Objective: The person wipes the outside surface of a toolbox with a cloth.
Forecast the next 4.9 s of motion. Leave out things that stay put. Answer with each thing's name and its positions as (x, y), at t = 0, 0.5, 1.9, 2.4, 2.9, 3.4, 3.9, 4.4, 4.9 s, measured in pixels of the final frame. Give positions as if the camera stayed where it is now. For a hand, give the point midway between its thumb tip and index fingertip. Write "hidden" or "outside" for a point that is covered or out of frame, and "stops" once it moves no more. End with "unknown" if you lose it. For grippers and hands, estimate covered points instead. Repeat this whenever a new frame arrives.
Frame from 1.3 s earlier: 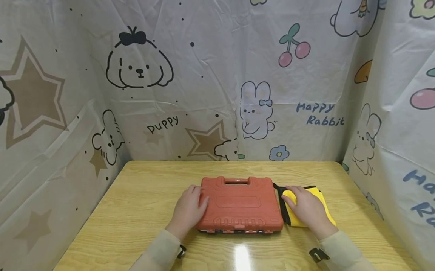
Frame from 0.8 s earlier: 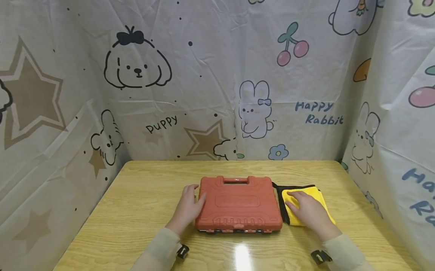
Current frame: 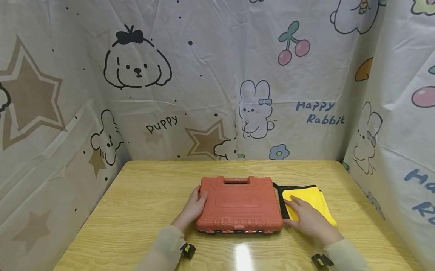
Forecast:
yellow cloth with black trim: (305, 205) (305, 205) (305, 205) (306, 205) (304, 195) (290, 188) (262, 174) (236, 172) (225, 180)
right hand: (275, 208) (277, 210) (279, 202) (280, 200) (284, 187) (277, 169) (246, 167) (219, 171) (204, 180)

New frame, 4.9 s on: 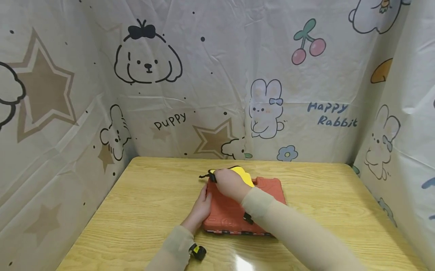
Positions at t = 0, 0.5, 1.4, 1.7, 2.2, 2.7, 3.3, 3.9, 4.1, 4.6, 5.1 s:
yellow cloth with black trim: (234, 180) (230, 182) (231, 188) (232, 192) (234, 197) (235, 206) (236, 213) (238, 203) (238, 196) (237, 187) (238, 182)
right hand: (212, 179) (212, 185) (211, 193) (212, 197) (212, 206) (212, 215) (211, 224) (216, 211) (216, 205) (216, 194) (218, 187)

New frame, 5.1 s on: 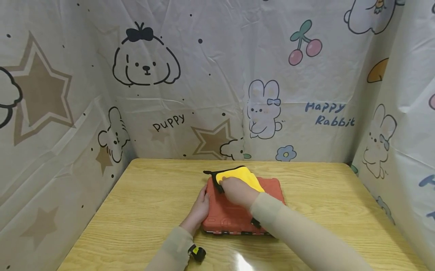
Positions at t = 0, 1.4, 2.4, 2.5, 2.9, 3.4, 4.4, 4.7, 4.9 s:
yellow cloth with black trim: (237, 183) (240, 187) (246, 212) (247, 214) (250, 220) (251, 220) (253, 196) (254, 192) (256, 190)
right hand: (217, 188) (220, 193) (224, 223) (224, 225) (226, 231) (226, 232) (230, 204) (232, 200) (233, 198)

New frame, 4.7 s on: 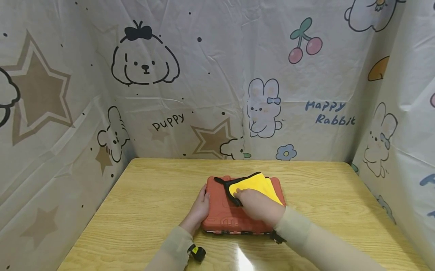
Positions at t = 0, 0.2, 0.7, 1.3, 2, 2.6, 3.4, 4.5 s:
yellow cloth with black trim: (254, 191) (255, 189) (256, 187) (258, 182) (259, 187) (261, 202) (265, 216) (267, 218)
right hand: (231, 200) (232, 197) (234, 192) (235, 186) (236, 189) (240, 209) (240, 221) (243, 220)

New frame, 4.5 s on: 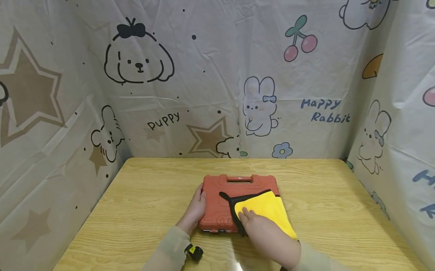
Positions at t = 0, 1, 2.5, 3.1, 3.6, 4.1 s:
yellow cloth with black trim: (264, 216) (265, 189) (268, 183) (275, 203) (277, 216) (280, 227)
right hand: (239, 219) (242, 190) (246, 185) (253, 208) (254, 220) (254, 233)

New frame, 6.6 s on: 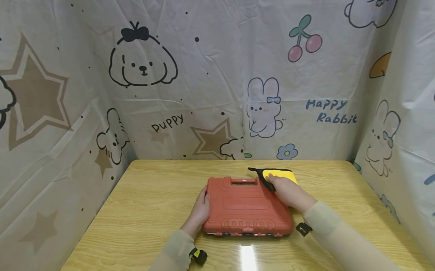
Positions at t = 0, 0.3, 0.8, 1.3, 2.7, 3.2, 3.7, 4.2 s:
yellow cloth with black trim: (280, 181) (282, 185) (285, 198) (289, 214) (306, 220) (295, 179) (264, 157) (237, 164)
right hand: (262, 181) (263, 186) (266, 206) (272, 220) (282, 202) (280, 159) (255, 142) (225, 151)

